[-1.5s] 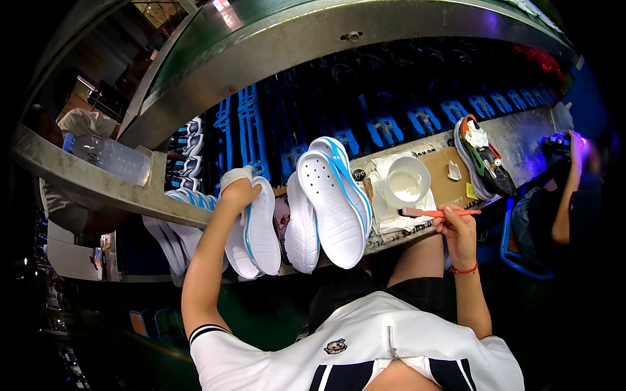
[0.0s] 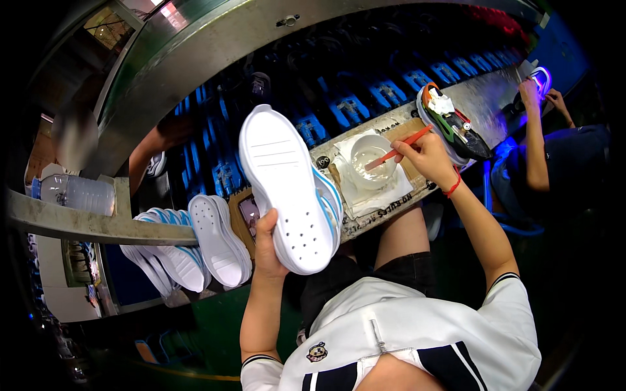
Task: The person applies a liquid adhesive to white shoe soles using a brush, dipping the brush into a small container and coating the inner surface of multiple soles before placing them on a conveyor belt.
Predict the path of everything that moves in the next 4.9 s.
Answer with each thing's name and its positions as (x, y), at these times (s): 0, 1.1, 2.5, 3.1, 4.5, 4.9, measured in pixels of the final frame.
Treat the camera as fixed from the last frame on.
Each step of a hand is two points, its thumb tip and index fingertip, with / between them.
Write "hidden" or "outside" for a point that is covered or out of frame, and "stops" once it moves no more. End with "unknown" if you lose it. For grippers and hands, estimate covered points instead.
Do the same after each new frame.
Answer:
orange-handled brush: (398, 150) (348, 142) (362, 152) (353, 215) (426, 187) (411, 192)
white shoe sole with blue trim: (287, 190) (327, 224) (288, 214) (290, 219) hidden hidden
left hand: (268, 212)/(294, 192) (299, 216)/(345, 223) (320, 226)/(297, 195) (318, 224)/(294, 200) (297, 233)/(256, 195) (301, 248)/(260, 197)
right hand: (400, 142)/(399, 145) (338, 155)/(333, 153) (361, 156)/(354, 154) (356, 210)/(346, 210) (436, 181)/(424, 181) (421, 185)/(409, 186)

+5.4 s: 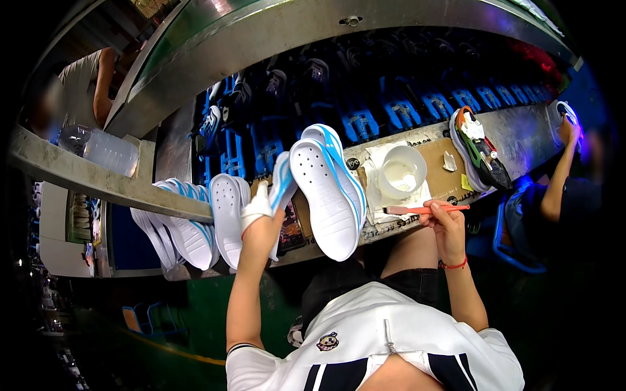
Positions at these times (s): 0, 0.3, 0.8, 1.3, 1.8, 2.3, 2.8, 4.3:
orange-handled brush: (426, 209) (425, 212) (400, 210) (436, 156) (432, 157) (430, 158) (419, 169) (424, 152)
white shoe sole with blue trim: (279, 200) (228, 199) (298, 211) (338, 233) (293, 218) (330, 203) (351, 198) (325, 204)
left hand: (275, 208)/(264, 183) (225, 215)/(214, 192) (264, 226)/(260, 179) (282, 232)/(330, 211) (265, 248)/(304, 213) (302, 218)/(332, 207) (335, 215)/(356, 205) (326, 230)/(333, 204)
right hand: (436, 205)/(425, 204) (433, 207)/(422, 206) (421, 202)/(406, 199) (450, 172)/(436, 159) (435, 151)/(427, 153) (428, 155)/(425, 160) (421, 166)/(413, 167) (426, 148)/(415, 148)

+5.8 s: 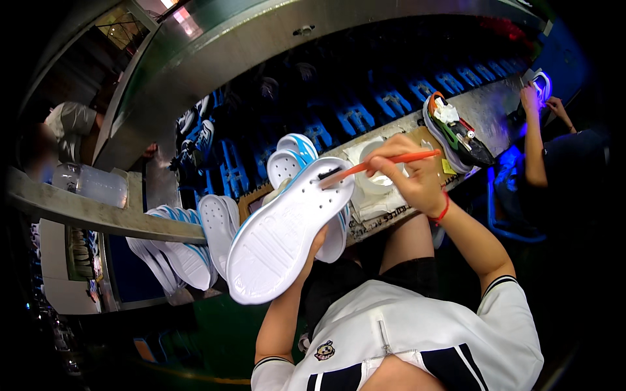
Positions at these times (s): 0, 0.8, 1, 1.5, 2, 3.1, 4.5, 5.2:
orange-handled brush: (378, 164) (439, 187) (430, 196) (416, 204) (412, 193) (403, 154) (372, 147) (361, 173)
white shoe sole with blue trim: (217, 235) (217, 235) (217, 235) (224, 238) (207, 178) (315, 191) (335, 211) (307, 203)
left hand: (322, 230)/(296, 202) (234, 149)/(239, 127) (216, 230)/(231, 210) (204, 202)/(214, 190) (182, 244)/(188, 226) (281, 207)/(314, 193) (309, 213)/(352, 217) (324, 227)/(311, 200)
right hand: (377, 168)/(369, 166) (446, 180)/(435, 180) (435, 190)/(425, 191) (419, 199)/(410, 199) (419, 187)/(409, 188) (404, 147)/(402, 150) (367, 147)/(363, 154) (365, 171)/(360, 168)

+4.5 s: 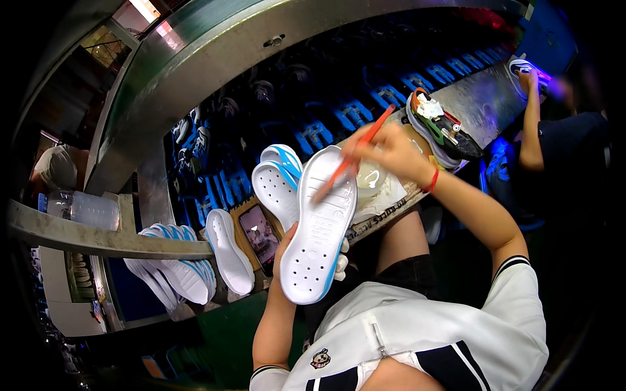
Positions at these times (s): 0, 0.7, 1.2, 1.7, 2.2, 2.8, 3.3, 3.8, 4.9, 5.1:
orange-handled brush: (355, 152) (346, 180) (359, 158) (351, 208) (357, 144) (416, 149) (413, 191) (413, 194) (390, 146) (393, 149)
white shoe sole with blue trim: (319, 225) (290, 219) (277, 223) (284, 231) (272, 245) outside hidden hidden hidden hidden
white shoe sole with blue trim: (230, 251) (230, 251) (230, 251) (230, 251) (230, 251) (230, 251) (228, 254) (213, 226) (280, 206) (296, 202)
left hand: (297, 223)/(341, 223) (314, 236)/(299, 209) (309, 232)/(291, 208) (263, 227)/(291, 201) (313, 240)/(286, 214) outside (209, 218)/(212, 200) (181, 202)/(191, 190) (273, 253)/(300, 216) (293, 237)/(307, 209)
right hand: (350, 153)/(347, 160) (350, 178)/(344, 175) (358, 160)/(351, 157) (352, 209)/(342, 209) (352, 152)/(348, 152) (434, 138)/(416, 137) (423, 184)/(411, 185) (421, 188)/(410, 188) (386, 146)/(385, 149) (390, 145)/(388, 149)

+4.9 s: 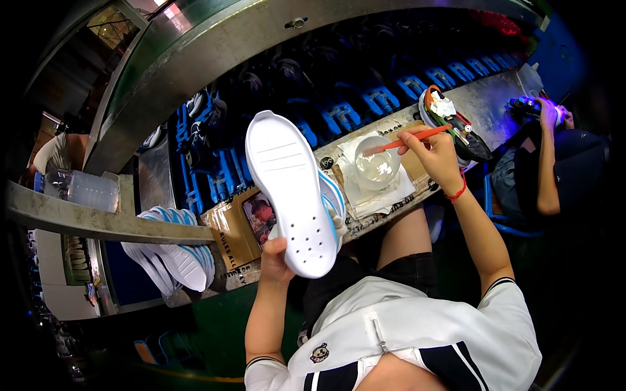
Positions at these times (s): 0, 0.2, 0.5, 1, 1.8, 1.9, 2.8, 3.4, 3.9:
orange-handled brush: (406, 141) (408, 143) (390, 153) (383, 113) (409, 112) (412, 115) (386, 146) (359, 207) (471, 131)
white shoe sole with blue trim: (291, 194) (308, 191) (324, 188) (340, 217) (332, 206) (323, 201) (285, 210) (295, 215) outside
left hand: (281, 243)/(310, 205) (304, 226)/(317, 199) (322, 222)/(329, 198) (315, 234)/(350, 223) (306, 219)/(341, 207) (305, 221)/(334, 203) (315, 219)/(294, 193) (330, 217)/(306, 189) (268, 19)/(249, 13)
right hand: (402, 140)/(400, 143) (406, 140)/(403, 143) (392, 149)/(385, 151) (378, 115)/(374, 117) (411, 108)/(400, 112) (416, 107)/(404, 111) (386, 144)/(380, 142) (362, 204)/(353, 203) (491, 121)/(472, 119)

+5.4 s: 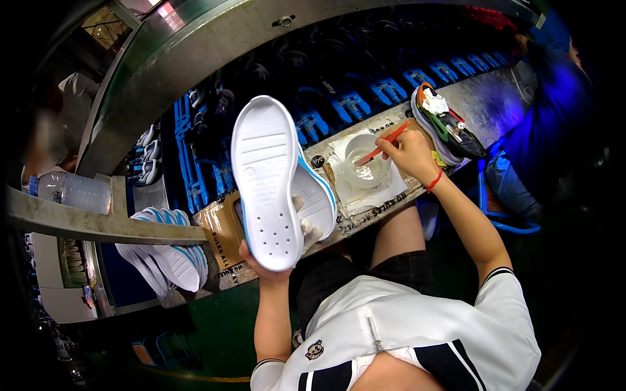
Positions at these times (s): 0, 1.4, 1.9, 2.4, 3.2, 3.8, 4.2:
orange-handled brush: (381, 146) (397, 127) (382, 149) (378, 144) (362, 212) (364, 131) (358, 212)
white shoe sole with blue trim: (267, 183) (330, 204) (334, 208) (339, 214) (285, 173) (300, 193) (272, 182)
left hand: (241, 245)/(274, 199) (302, 216)/(340, 204) (305, 218)/(339, 209) (302, 221)/(349, 217) (267, 201)/(289, 179) (268, 214)/(296, 194) (261, 208)/(279, 186)
right hand: (380, 143)/(383, 146) (395, 126)/(390, 124) (390, 140)/(381, 145) (373, 157)/(367, 153) (364, 207)/(356, 210) (367, 128)/(359, 127) (359, 211)/(351, 211)

